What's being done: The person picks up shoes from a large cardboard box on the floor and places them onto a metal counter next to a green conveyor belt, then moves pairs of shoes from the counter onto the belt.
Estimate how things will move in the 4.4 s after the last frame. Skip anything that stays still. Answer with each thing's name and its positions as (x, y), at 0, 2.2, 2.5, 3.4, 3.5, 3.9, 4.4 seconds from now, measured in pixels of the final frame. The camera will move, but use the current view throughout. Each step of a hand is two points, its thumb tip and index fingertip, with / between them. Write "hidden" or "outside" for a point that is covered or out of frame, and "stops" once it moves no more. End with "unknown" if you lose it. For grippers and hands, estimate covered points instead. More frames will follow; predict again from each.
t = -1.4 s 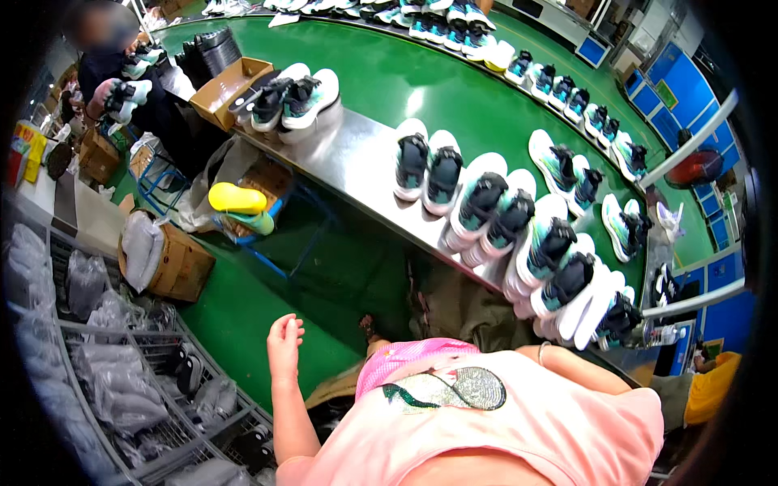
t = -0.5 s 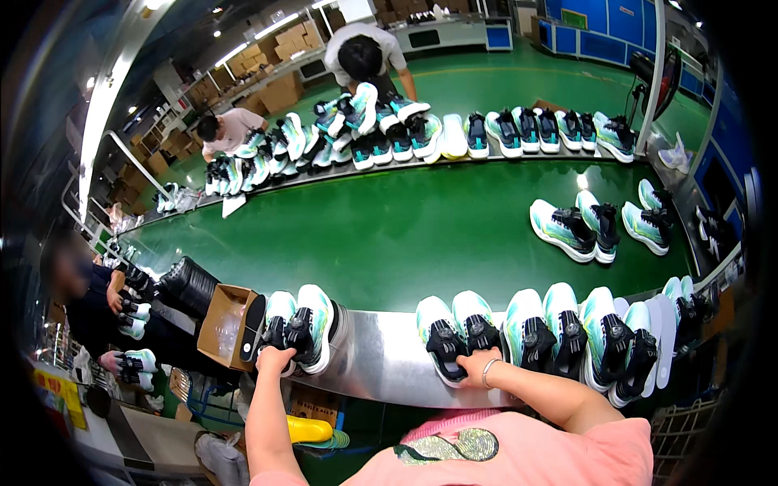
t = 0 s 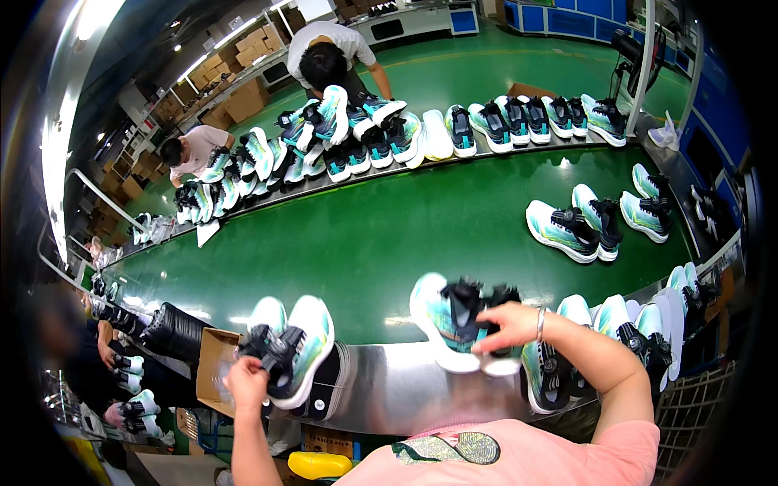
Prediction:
pair of teal and white sneakers: (289, 346) (400, 211) stops
pair of teal and white sneakers: (464, 322) (468, 216) stops

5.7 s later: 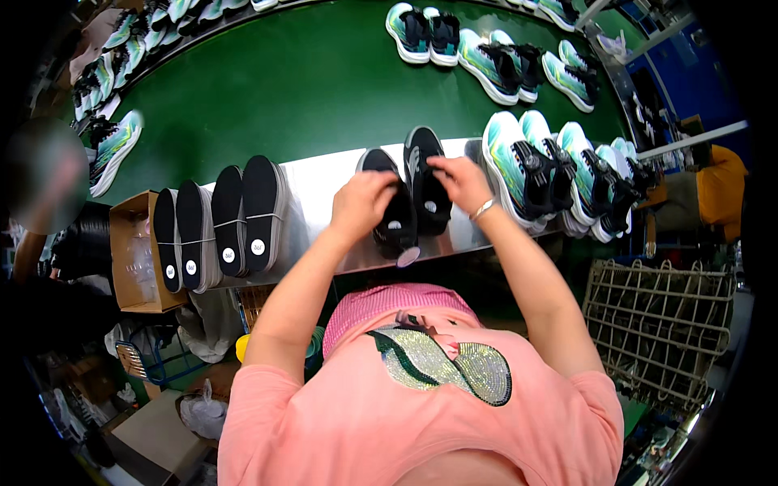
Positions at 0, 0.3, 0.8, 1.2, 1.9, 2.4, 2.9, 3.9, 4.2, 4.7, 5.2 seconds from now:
pair of black and grey sneakers: (406, 194) (418, 183) (414, 178) (397, 181) (371, 129) (249, 104) (232, 111) stops
pair of teal and white sneakers: (528, 166) (528, 166) (528, 166) (528, 166) (527, 165) (532, 73) (529, 13) (496, 31) (496, 31) hidden hidden
left hand: (391, 190)/(391, 177) (406, 143)/(396, 143) (407, 142)/(396, 141) (401, 227)/(376, 184) (348, 150)/(326, 114) (254, 118)/(236, 101) (302, 39)/(282, 40) (310, 57)/(306, 67) (389, 103)/(379, 99) (427, 194)/(427, 169) (493, 305)/(495, 294)
right hand: (436, 174)/(430, 161) (437, 144)/(431, 144) (436, 144)/(430, 142) (419, 207)/(425, 172) (530, 214)/(542, 202) (544, 128)/(549, 128) (525, 32)/(536, 38) (481, 68)/(483, 50) (514, 227)/(519, 216) (474, 369)/(474, 370) (494, 353)/(493, 357)

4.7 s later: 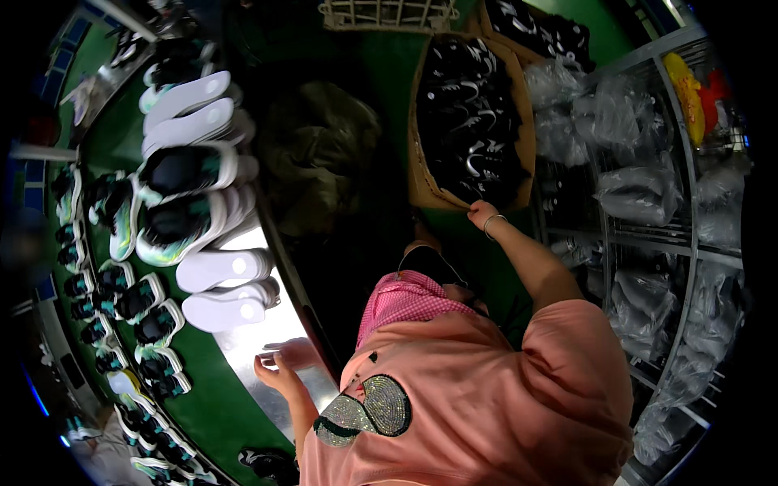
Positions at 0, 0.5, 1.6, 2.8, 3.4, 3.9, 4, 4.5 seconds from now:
large cardboard box of shoes: (469, 122) (475, 111) (460, 144) (463, 153) stops
pair of black and grey sneakers: hidden hidden (451, 154) (451, 180) (451, 168) (417, 179) (373, 210) (283, 394)
left hand: (276, 356)/(256, 356) (377, 240)/(364, 233) (416, 199)/(406, 195) (413, 152)/(417, 144) (408, 137)/(419, 126) (428, 254)/(408, 227) (403, 291)/(370, 273) (300, 418)/(284, 414)
right hand: (468, 212)/(470, 206) (451, 169)/(456, 168) (505, 261)/(507, 261) (456, 224)/(463, 226) (458, 226)/(466, 224) (477, 220)/(469, 167) (436, 261)/(414, 193) (274, 370)/(268, 362)

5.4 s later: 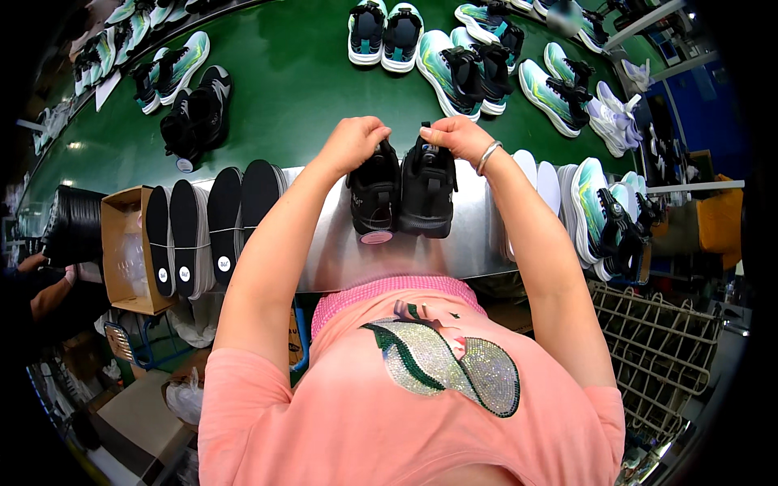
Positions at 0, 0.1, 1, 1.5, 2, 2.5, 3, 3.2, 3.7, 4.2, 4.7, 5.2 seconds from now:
pair of teal and white sneakers: (384, 34) (384, 34) (384, 34) (384, 34) (384, 34) (384, 34) (384, 34) (384, 34) (384, 34) (384, 34) (384, 34) (405, 64)
pair of black and grey sneakers: (401, 188) (403, 190) (396, 188) (284, 102) (271, 117) stops
pair of teal and white sneakers: (170, 72) (170, 72) (170, 72) (170, 72) (163, 89) (151, 58) outside outside (388, 26) (391, 17) (384, 18) (384, 18)
pair of teal and white sneakers: (462, 73) (462, 73) (462, 73) (462, 73) (462, 73) (462, 73) (385, 12) (492, 2) (528, 40) (515, 44) (492, 26) (492, 26)
left hand: (388, 131)/(382, 134) (392, 128)/(386, 133) (404, 216)/(392, 168) (274, 114)/(278, 94) (151, 98)/(133, 98) (144, 72)/(136, 80) outside outside (392, 16)/(385, 17) (395, 1)/(385, 9) (362, 13)/(341, 12) (434, 55)/(450, 61)
right hand: (419, 131)/(427, 147) (421, 132)/(430, 148) (433, 207)/(433, 183) (416, 208)/(418, 189) (424, 234)/(423, 212) (399, 113)/(395, 85) (393, 9)/(396, 5) (501, 12)/(504, 5) (534, 53)/(536, 39) (521, 51)/(523, 42) (666, 161)/(672, 147) (527, 365)/(525, 365)

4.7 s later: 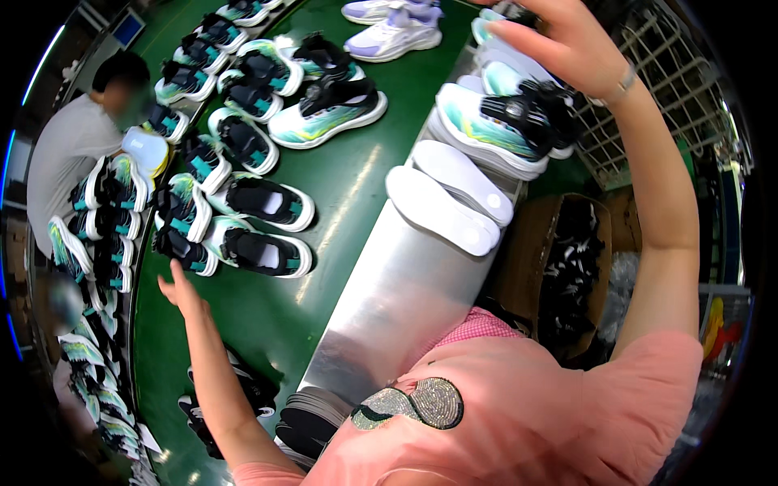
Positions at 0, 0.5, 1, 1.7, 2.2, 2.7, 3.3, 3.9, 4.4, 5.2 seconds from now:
pair of teal and white sneakers: (260, 227) (262, 208) (234, 245) stops
pair of black and grey sneakers: hidden hidden hidden (564, 231) (559, 235) (587, 239) (619, 216) (327, 395) (324, 428) (328, 407)
pair of black and grey sneakers: hidden hidden hidden (589, 260) (573, 234) (610, 260) (650, 239) (364, 296) (374, 303) (390, 303)
left hand: (171, 263)/(166, 271) (235, 222)/(248, 205) (278, 258)/(272, 264) (529, 303)/(529, 279) (549, 237)/(553, 220) (573, 249)/(568, 247) (586, 282)/(579, 275) (359, 392)/(355, 399) (343, 427)/(313, 428) (286, 386)/(288, 380)
right hand: (500, 35)/(483, 4) (584, 268)/(583, 267) (545, 326)/(547, 325) (598, 262)/(597, 249) (591, 253)/(590, 239) (612, 273)/(608, 268) (636, 256)/(629, 248) (418, 309)/(411, 296) (423, 300)/(435, 292) (330, 356)/(335, 346)

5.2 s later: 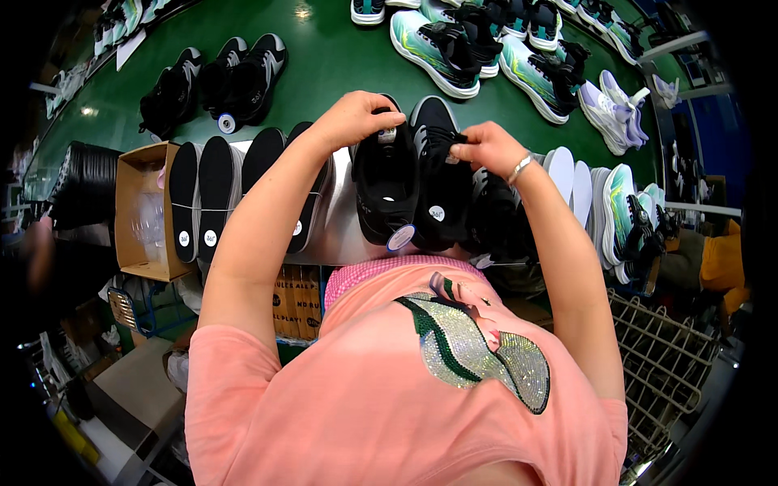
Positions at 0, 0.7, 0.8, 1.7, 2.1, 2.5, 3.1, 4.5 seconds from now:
pair of teal and white sneakers: (383, 7) (383, 7) (383, 7) (383, 7) (383, 7) outside outside outside
pair of black and grey sneakers: (411, 170) (398, 157) (401, 157) (294, 49) (287, 40) stops
left hand: (401, 119)/(395, 123) (432, 217)/(396, 157) (428, 210)/(401, 155) (287, 60)/(285, 40) outside (394, 4)/outside (401, 2)/outside (492, 175)/(499, 141)
right hand: (453, 154)/(458, 157) (441, 178)/(448, 169) (437, 188)/(440, 173) (498, 198)/(499, 191) (504, 197)/(502, 193) (505, 205)/(503, 200) (503, 206)/(501, 200) (498, 154)/(496, 153)

